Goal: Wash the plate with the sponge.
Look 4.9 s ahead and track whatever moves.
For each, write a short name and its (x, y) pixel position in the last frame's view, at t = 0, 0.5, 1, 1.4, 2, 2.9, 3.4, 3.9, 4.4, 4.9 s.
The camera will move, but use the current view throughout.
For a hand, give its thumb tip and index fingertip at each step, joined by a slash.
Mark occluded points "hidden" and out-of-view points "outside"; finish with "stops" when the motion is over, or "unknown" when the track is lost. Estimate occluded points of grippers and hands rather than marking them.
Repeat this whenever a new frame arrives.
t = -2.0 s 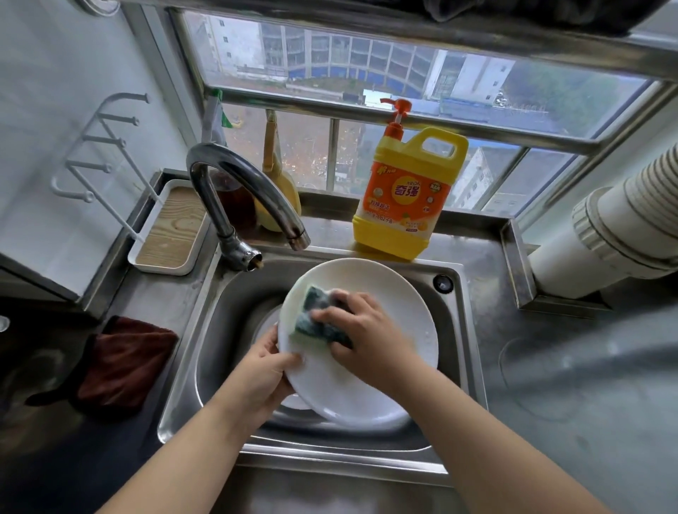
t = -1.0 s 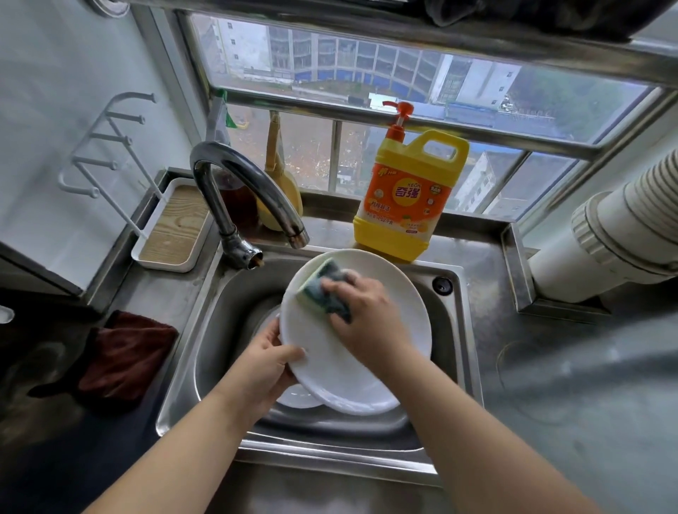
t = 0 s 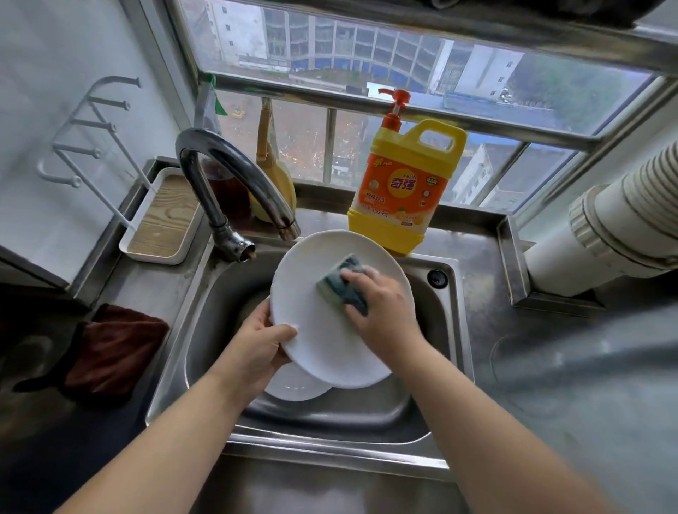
white round plate: (342, 308) (346, 300) (336, 290) (338, 304) (330, 308) (334, 304) (339, 308) (333, 298) (330, 295) (324, 301)
green scouring sponge: (344, 284) (360, 282) (374, 329) (404, 317) (401, 309) (370, 344) (369, 317) (338, 332) (335, 338) (389, 316)
left hand: (298, 329)/(303, 294) (302, 321)/(308, 287) (297, 310)/(298, 279) (290, 308)/(303, 278) (272, 295)/(293, 274) (311, 360)/(315, 324) (310, 355)/(315, 314) (306, 342)/(312, 309) (290, 324)/(301, 289) (265, 302)/(283, 284)
right hand: (350, 300)/(345, 267) (363, 296)/(358, 265) (373, 343)/(370, 310) (408, 339)/(400, 306) (390, 326)/(400, 265) (360, 341)/(392, 304) (362, 326)/(369, 294) (338, 341)/(339, 306) (333, 348)/(333, 309) (381, 327)/(375, 294)

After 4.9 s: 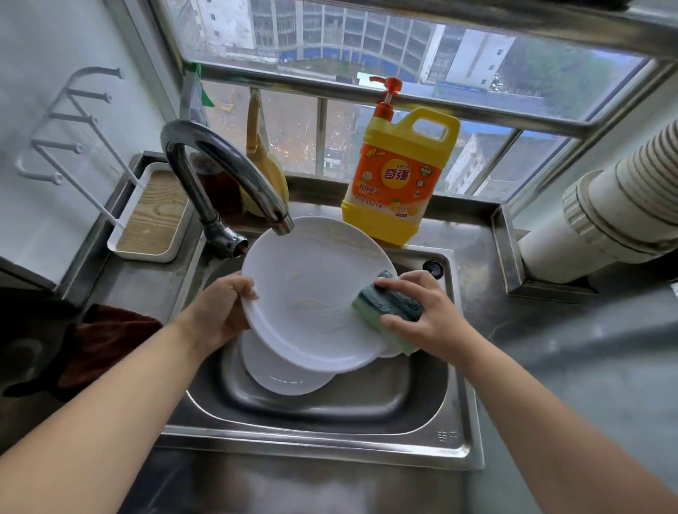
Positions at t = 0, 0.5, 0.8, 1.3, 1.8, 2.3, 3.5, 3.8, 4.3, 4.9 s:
white round plate: (320, 295) (329, 285) (322, 296) (319, 303) (316, 306) (324, 319) (318, 295) (325, 293) (341, 316) (329, 311)
green scouring sponge: (386, 308) (370, 329) (356, 349) (332, 343) (357, 325) (368, 316) (358, 331) (335, 317) (325, 283) (312, 325)
left hand: (260, 297)/(278, 279) (326, 334)/(326, 305) (297, 341)/(286, 291) (279, 330)/(289, 298) (275, 326)/(280, 282) (269, 328)/(290, 290) (296, 335)/(290, 291) (294, 332)/(299, 284) (301, 349)/(315, 304) (288, 350)/(300, 300)
right hand: (378, 319)/(372, 287) (358, 329)/(369, 299) (352, 361)/(351, 316) (344, 359)/(321, 319) (365, 341)/(345, 301) (372, 339)/(354, 294) (362, 349)/(357, 301) (339, 333)/(337, 285) (328, 302)/(326, 258) (320, 352)/(301, 316)

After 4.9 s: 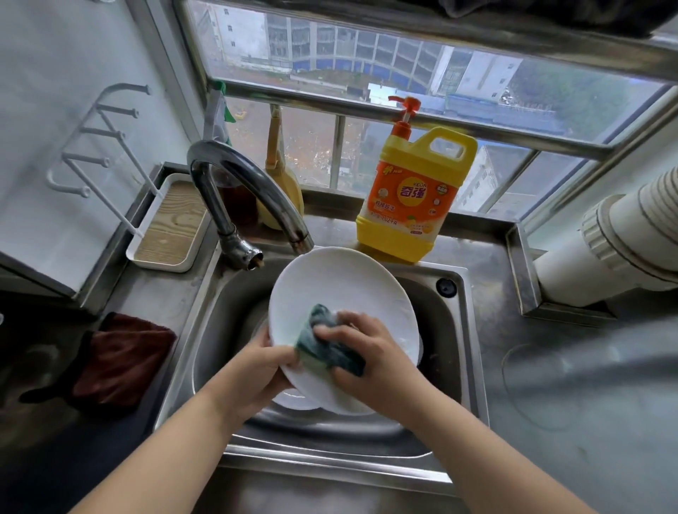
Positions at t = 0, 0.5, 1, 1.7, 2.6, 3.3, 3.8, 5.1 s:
white round plate: (343, 329) (337, 320) (341, 321) (363, 337) (363, 344) (339, 302) (340, 304) (352, 316)
green scouring sponge: (326, 342) (392, 301) (398, 317) (335, 290) (361, 270) (341, 363) (329, 360) (390, 390)
left hand: (302, 368)/(314, 316) (308, 347)/(305, 305) (289, 309)/(300, 298) (307, 309)/(332, 307) (322, 322)/(332, 318) (292, 299)/(303, 287) (291, 303)/(303, 290) (339, 365)/(353, 355)
right hand: (333, 371)/(315, 333) (394, 318)/(392, 285) (400, 332)/(396, 296) (335, 310)/(336, 277) (349, 278)/(366, 250) (336, 380)/(336, 337) (325, 377)/(328, 332) (388, 393)/(376, 320)

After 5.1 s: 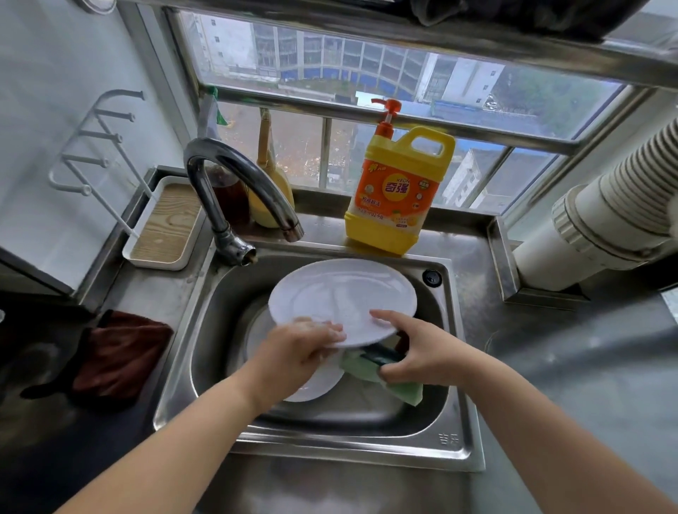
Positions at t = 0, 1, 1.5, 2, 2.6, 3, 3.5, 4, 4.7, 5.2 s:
white round plate: (342, 302) (347, 322) (335, 316) (334, 297) (353, 315) (352, 314) (334, 315) (338, 312) (352, 320) (350, 310)
green scouring sponge: (379, 370) (333, 268) (376, 261) (398, 289) (396, 263) (386, 251) (335, 258) (353, 250) (391, 265) (393, 242)
left hand: (331, 348)/(344, 339) (310, 284)/(323, 298) (308, 280)/(315, 300) (281, 273)/(292, 282) (323, 269)/(327, 277) (316, 275)/(325, 289) (315, 277)/(318, 297) (311, 273)/(319, 291) (317, 274)/(323, 278) (320, 272)/(330, 286)
right hand: (378, 372)/(365, 306) (329, 286)/(333, 242) (364, 262)/(383, 234) (386, 280)/(406, 263) (385, 270)/(395, 226) (379, 250)/(402, 221) (324, 267)/(345, 220) (339, 258)/(361, 219) (377, 275)/(390, 230) (384, 243)/(408, 214)

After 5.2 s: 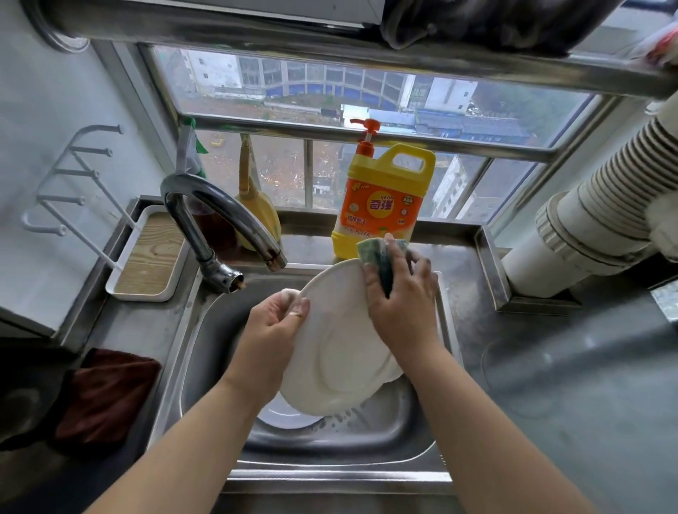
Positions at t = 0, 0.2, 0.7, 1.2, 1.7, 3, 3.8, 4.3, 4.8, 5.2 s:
white round plate: (339, 336) (335, 347) (332, 336) (332, 325) (357, 347) (327, 337) (347, 338) (346, 338) (333, 340) (326, 338)
green scouring sponge: (379, 263) (340, 276) (369, 268) (394, 288) (399, 284) (362, 271) (406, 286) (370, 265) (366, 274) (340, 273)
left hand: (306, 298)/(316, 313) (306, 302)/(316, 316) (300, 301)/(310, 316) (283, 297)/(296, 307) (310, 305)/(321, 303) (305, 298)/(309, 318) (301, 316)/(305, 321) (310, 292)/(323, 312) (300, 299)/(307, 325) (301, 297)/(306, 323)
right hand: (369, 265)/(393, 233) (328, 287)/(344, 241) (358, 268)/(379, 237) (385, 283)/(406, 268) (384, 293)/(394, 251) (349, 275)/(374, 243) (393, 287)/(406, 252) (358, 270)/(381, 232) (349, 277)/(375, 240) (322, 281)/(349, 235)

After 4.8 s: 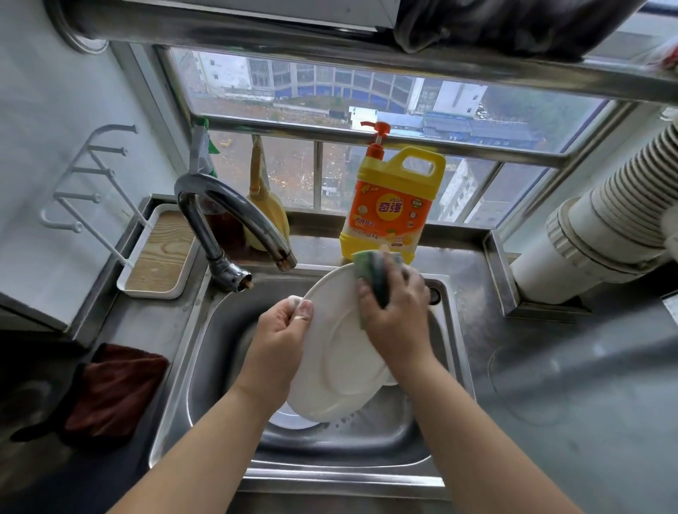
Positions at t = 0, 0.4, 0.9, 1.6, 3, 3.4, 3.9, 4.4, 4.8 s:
white round plate: (340, 341) (333, 339) (335, 331) (345, 351) (339, 329) (353, 346) (342, 325) (335, 333) (335, 331)
green scouring sponge: (374, 277) (349, 274) (397, 329) (384, 275) (403, 319) (358, 291) (343, 299) (319, 313) (333, 291)
left hand: (309, 300)/(315, 325) (309, 298)/(314, 323) (285, 303)/(294, 321) (326, 304)/(334, 323) (293, 300)/(299, 309) (304, 297)/(333, 298) (283, 295)/(310, 289) (275, 301)/(303, 300) (273, 299)/(301, 296)
right hand: (358, 279)/(383, 242) (331, 282)/(359, 237) (391, 317)/(413, 311) (376, 274)/(393, 246) (395, 309)/(415, 291) (345, 300)/(361, 257) (336, 318)/(341, 284) (317, 342)/(315, 303) (330, 312)/(331, 277)

